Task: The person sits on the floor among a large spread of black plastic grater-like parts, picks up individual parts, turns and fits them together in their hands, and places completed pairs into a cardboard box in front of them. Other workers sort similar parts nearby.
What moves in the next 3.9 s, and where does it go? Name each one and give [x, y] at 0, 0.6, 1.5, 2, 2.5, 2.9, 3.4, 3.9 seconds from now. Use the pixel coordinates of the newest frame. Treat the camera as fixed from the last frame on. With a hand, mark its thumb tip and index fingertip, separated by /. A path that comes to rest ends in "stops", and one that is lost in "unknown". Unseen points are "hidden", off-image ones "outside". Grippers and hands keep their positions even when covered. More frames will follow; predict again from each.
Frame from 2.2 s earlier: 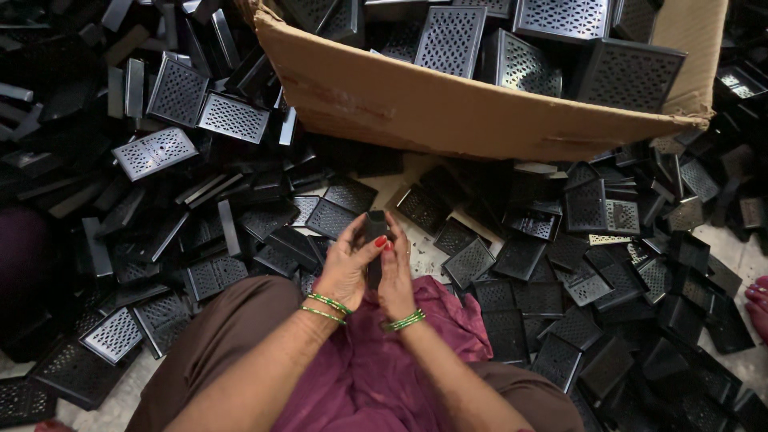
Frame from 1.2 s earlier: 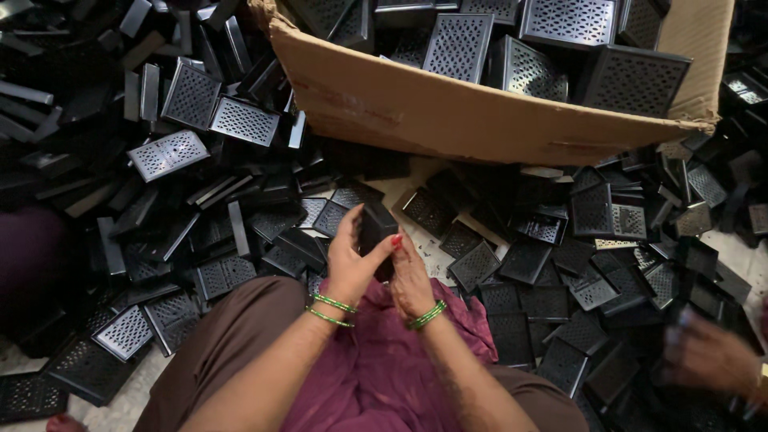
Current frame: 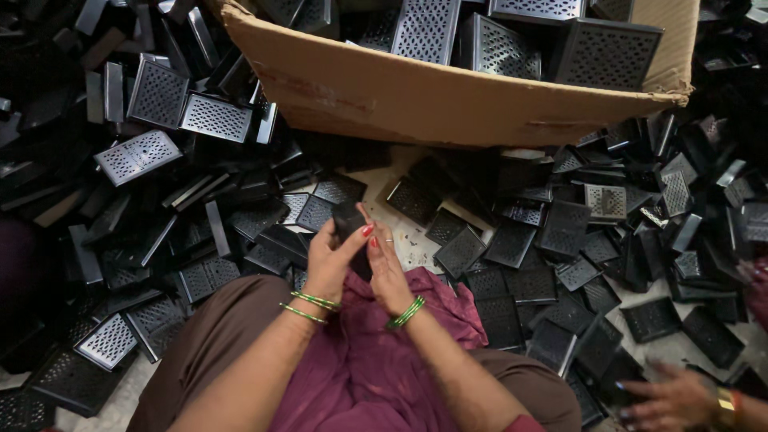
black plastic perforated case: [353, 230] [324, 285] [335, 275] [329, 264] [317, 264] [320, 261] [331, 257] [332, 252]
left hand: [364, 233]/[359, 216] [331, 265]/[334, 261] [333, 254]/[336, 253] [325, 244]/[328, 246] [305, 236]/[326, 253] [298, 230]/[321, 246] [310, 229]/[328, 238] [305, 231]/[332, 233]
right hand: [374, 242]/[363, 210] [519, 305]/[554, 275] [525, 313]/[545, 274] [388, 185]/[441, 154] [646, 274]/[660, 299] [545, 223]/[585, 256] [461, 239]/[475, 241] [448, 243]/[455, 231]

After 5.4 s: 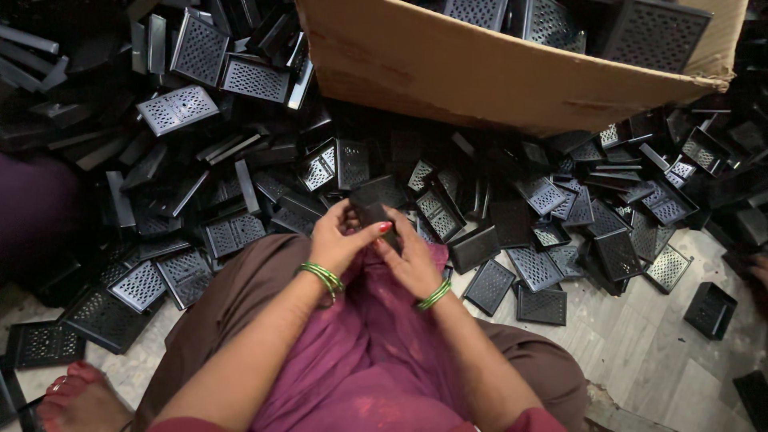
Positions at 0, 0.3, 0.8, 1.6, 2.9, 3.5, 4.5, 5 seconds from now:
black plastic perforated half: hidden hidden hidden hidden hidden [478, 201] [391, 205] [380, 221]
left hand: [382, 228]/[367, 201] [380, 238]/[372, 201] [379, 253]/[373, 202] [371, 222]/[349, 200] unknown
right hand: [378, 243]/[386, 209] [384, 252]/[394, 201] [387, 266]/[395, 200] [369, 258]/[369, 221] [454, 226]/[475, 204] [463, 208]/[491, 190] [402, 232]/[402, 191] [386, 240]/[384, 198]

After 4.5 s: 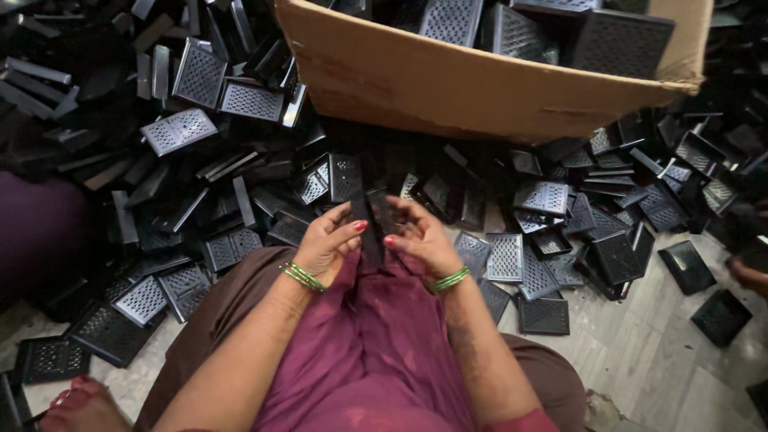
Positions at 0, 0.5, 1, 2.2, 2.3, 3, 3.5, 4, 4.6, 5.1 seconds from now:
black plastic perforated half: [383, 216] [373, 231] [377, 225] hidden hidden hidden hidden hidden hidden hidden
black plastic perforated half: hidden hidden hidden hidden hidden [368, 211] [390, 240] [376, 231] stops
black plastic perforated half: hidden hidden hidden hidden hidden [458, 220] [444, 222] [395, 231] [392, 230] [388, 228]
right hand: [394, 242]/[394, 202] [378, 250]/[377, 210] [365, 251]/[380, 206] [502, 248]/[520, 239] [495, 235]/[510, 227] [438, 256]/[451, 217] [427, 248]/[438, 210] [392, 259]/[389, 217] [387, 255]/[390, 218] [383, 254]/[390, 213]

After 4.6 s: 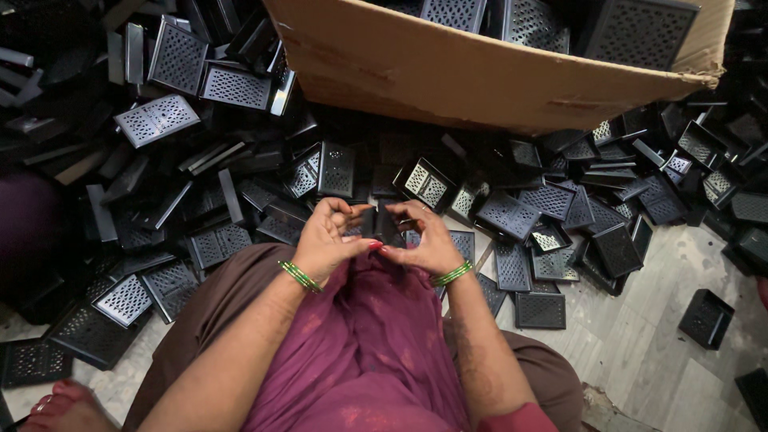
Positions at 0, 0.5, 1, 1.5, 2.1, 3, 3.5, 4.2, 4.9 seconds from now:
black plastic perforated half: [370, 223] [372, 220] [374, 211] [388, 232] [377, 219] [377, 230] [372, 232] [342, 226] [249, 58]
black plastic perforated half: [389, 226] [384, 223] [387, 222] [391, 237] [380, 224] [384, 232] [377, 234] [347, 226] [255, 61]
left hand: [368, 244]/[349, 210] [367, 236]/[353, 200] [366, 218]/[366, 208] [372, 222]/[377, 209] [364, 207]/[366, 192] [363, 222]/[360, 199] [370, 218]/[363, 199] [316, 181]/[313, 193] [208, 4]/[207, 23]
right hand: [384, 252]/[386, 213] [380, 250]/[386, 207] [367, 239]/[396, 200] [403, 207]/[401, 211] [386, 218]/[397, 211] [389, 220]/[375, 202] [382, 222]/[371, 202] [358, 242]/[355, 236] [416, 224]/[445, 215]

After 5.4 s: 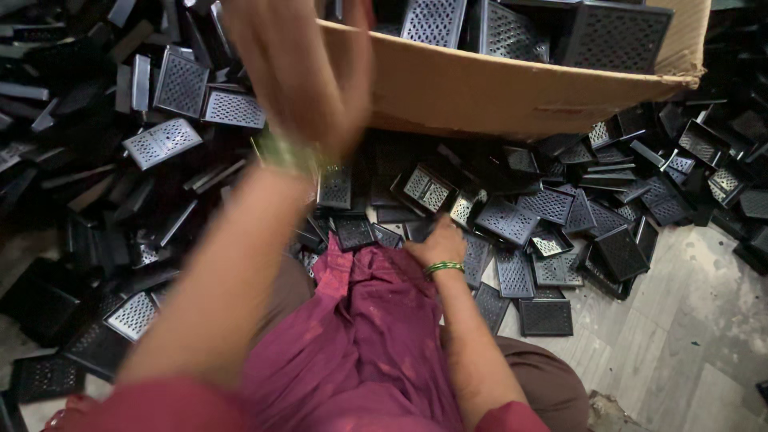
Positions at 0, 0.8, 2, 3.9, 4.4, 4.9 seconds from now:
black plastic perforated half: [420, 230] [424, 259] [364, 231] hidden hidden hidden
black plastic perforated half: hidden [369, 235] [354, 230] hidden hidden hidden
left hand: [353, 4]/outside [390, 252]/[361, 223] [358, 259]/[347, 220] unknown
right hand: [406, 246]/[445, 219] [418, 264]/[409, 233] [374, 258]/[367, 211] [399, 256]/[411, 238] [410, 245]/[412, 242] [407, 337]/[398, 335]

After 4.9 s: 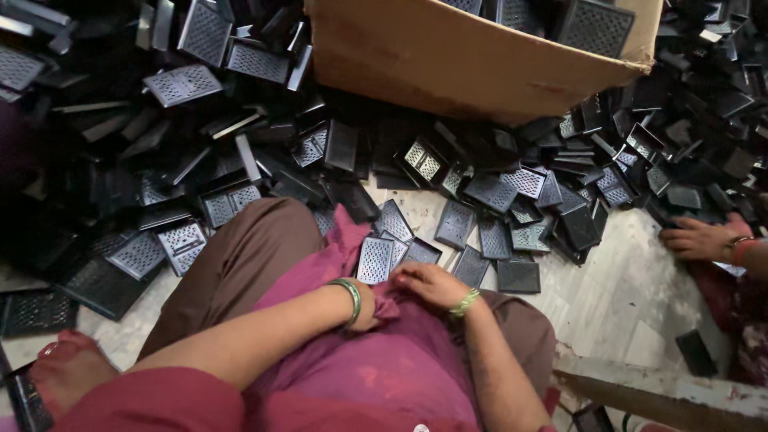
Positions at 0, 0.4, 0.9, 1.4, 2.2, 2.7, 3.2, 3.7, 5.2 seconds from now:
black plastic perforated half: hidden hidden hidden hidden hidden [413, 167] [370, 202] [366, 202] hidden
black plastic perforated half: hidden hidden hidden hidden [462, 194] [467, 188] [386, 206] [380, 212] hidden
black plastic perforated half: hidden hidden hidden hidden hidden hidden hidden [434, 213] [419, 206]
left hand: [382, 322]/[375, 311] [373, 319]/[373, 303] [369, 263]/[375, 225] [343, 275]/[341, 268] [422, 195]/[423, 176] [431, 202]/[428, 159] [382, 224]/[373, 174] [375, 217]/[363, 182] [399, 44]/[387, 26]
right hand: [401, 286]/[392, 286] [386, 291]/[376, 264] [406, 239]/[413, 198] [403, 229]/[424, 197] [438, 223]/[461, 200] [458, 197]/[478, 192] [393, 237]/[389, 194] [380, 242]/[379, 204] [417, 207]/[433, 194]

